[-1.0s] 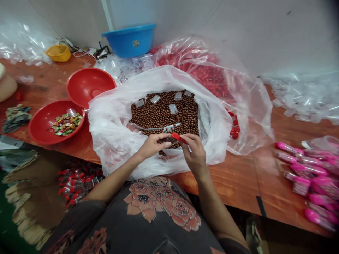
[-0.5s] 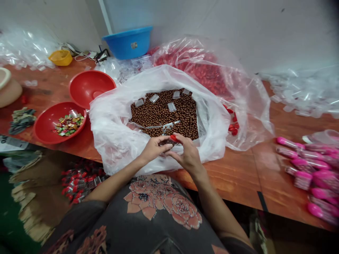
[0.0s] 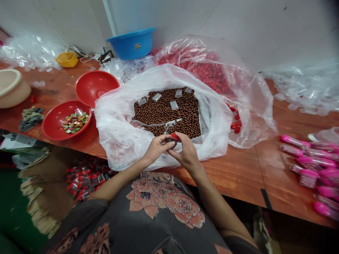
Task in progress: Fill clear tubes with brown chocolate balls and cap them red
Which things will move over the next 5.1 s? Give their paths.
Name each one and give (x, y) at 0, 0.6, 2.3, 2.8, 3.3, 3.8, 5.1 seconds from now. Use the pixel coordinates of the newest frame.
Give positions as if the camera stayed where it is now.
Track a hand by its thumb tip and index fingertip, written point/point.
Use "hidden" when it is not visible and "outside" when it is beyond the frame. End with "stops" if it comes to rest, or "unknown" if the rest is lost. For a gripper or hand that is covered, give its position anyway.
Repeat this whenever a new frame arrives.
clear plastic tube: (171, 141) (163, 151) (96, 137) stops
red plastic cap: (175, 137) (166, 143) (96, 132) stops
clear plastic tube: (174, 105) (174, 105) (174, 105) (165, 109) (173, 114) (176, 112) (169, 137)
red plastic cap: hidden hidden hidden hidden (248, 125) (215, 121) (171, 130)
left hand: (175, 141)/(175, 138) (161, 138)/(165, 139) (150, 106)/(158, 104) (167, 113)/(166, 109) (176, 116)/(174, 115) (177, 115)/(177, 109) (168, 122)/(176, 128)
right hand: (167, 149)/(175, 132) (170, 150)/(177, 140) unknown

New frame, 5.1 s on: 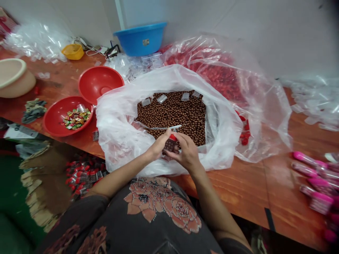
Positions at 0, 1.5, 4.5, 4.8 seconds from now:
clear plastic tube: (171, 145) (151, 156) hidden hidden
red plastic cap: (174, 138) (155, 148) hidden hidden
clear plastic tube: (146, 102) (146, 102) (176, 118) (177, 117)
left hand: (171, 129)/(180, 136) (151, 138)/(159, 138) (177, 121)/(176, 119) (177, 119)/(175, 117)
right hand: (168, 149)/(173, 133) (149, 160)/(151, 141) (240, 130)/(245, 130) (239, 133)/(239, 133)

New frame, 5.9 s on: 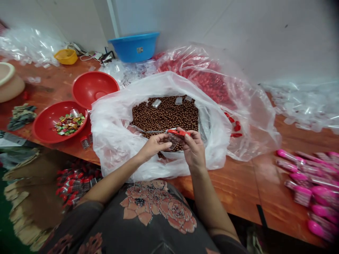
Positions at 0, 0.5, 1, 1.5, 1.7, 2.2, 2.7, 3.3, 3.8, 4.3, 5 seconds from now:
clear plastic tube: (171, 140) (170, 143) (169, 145) (168, 145) (168, 148) (161, 152) (162, 152) (158, 152) (157, 152) (158, 155) (161, 156)
red plastic cap: (179, 132) (177, 133) (171, 138) (170, 136) (170, 138) (162, 141) (162, 140) (160, 143) (158, 141) (160, 146) hidden
left hand: (174, 144)/(175, 137) (172, 147)/(174, 138) (170, 149)/(174, 141) (170, 148)/(172, 140) (165, 140)/(170, 141) (159, 133)/(170, 140) (158, 135)/(169, 136) (155, 133)/(166, 135) (154, 129)/(165, 134) (160, 138)/(165, 135) (167, 149)/(168, 151)
right hand: (186, 135)/(188, 133) (181, 140)/(184, 132) (178, 149)/(176, 139) (166, 155)/(176, 135) (165, 155)/(173, 136) (159, 159)/(162, 140) (165, 147)/(163, 140) (163, 154)/(156, 148) (156, 158)/(157, 143) (156, 158)/(159, 144) (157, 158)/(152, 140)

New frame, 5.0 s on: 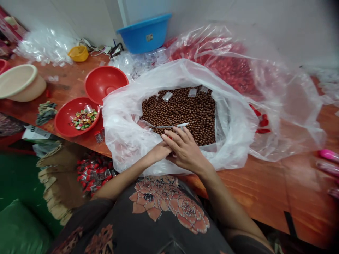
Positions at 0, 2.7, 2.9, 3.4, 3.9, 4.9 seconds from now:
clear plastic tube: (167, 96) (163, 94) (159, 104) (177, 114) (183, 113) (185, 117)
red plastic cap: hidden hidden (277, 129) (230, 133) (218, 130) (204, 123)
left hand: (178, 145)/(179, 147) (162, 105)/(165, 101) (161, 112)/(158, 108) (183, 115)/(179, 113) (184, 119)/(184, 114) (185, 124)/(186, 117)
right hand: (168, 154)/(163, 136) (249, 123)/(252, 124) (269, 128)/(278, 131) (228, 131)/(229, 131) (215, 131)/(218, 127) (208, 124)/(203, 123)

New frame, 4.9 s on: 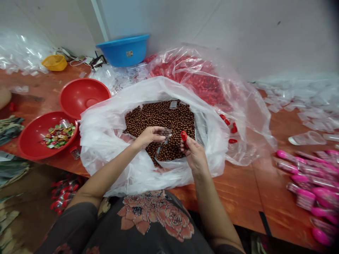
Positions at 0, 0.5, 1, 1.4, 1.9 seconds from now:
clear plastic tube: (165, 135) (160, 144) (159, 148) (159, 149) (160, 155)
red plastic cap: (184, 137) (173, 137) (164, 144) (165, 145) (165, 148)
left hand: (166, 139)/(168, 131) (163, 152)/(164, 141) (162, 153)/(164, 143) (160, 154)/(164, 145) (163, 149)/(168, 144)
right hand: (187, 138)/(183, 136) (176, 142)/(174, 133) (168, 148)/(163, 138) (169, 150)/(164, 139) (158, 160)/(163, 143)

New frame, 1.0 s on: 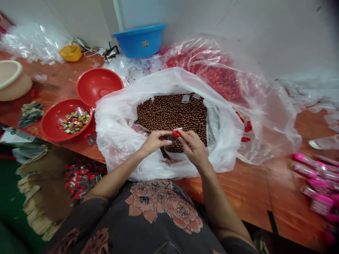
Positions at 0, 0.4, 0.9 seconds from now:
right hand: (180, 138)/(176, 128) (181, 140)/(176, 129) (169, 149)/(176, 132)

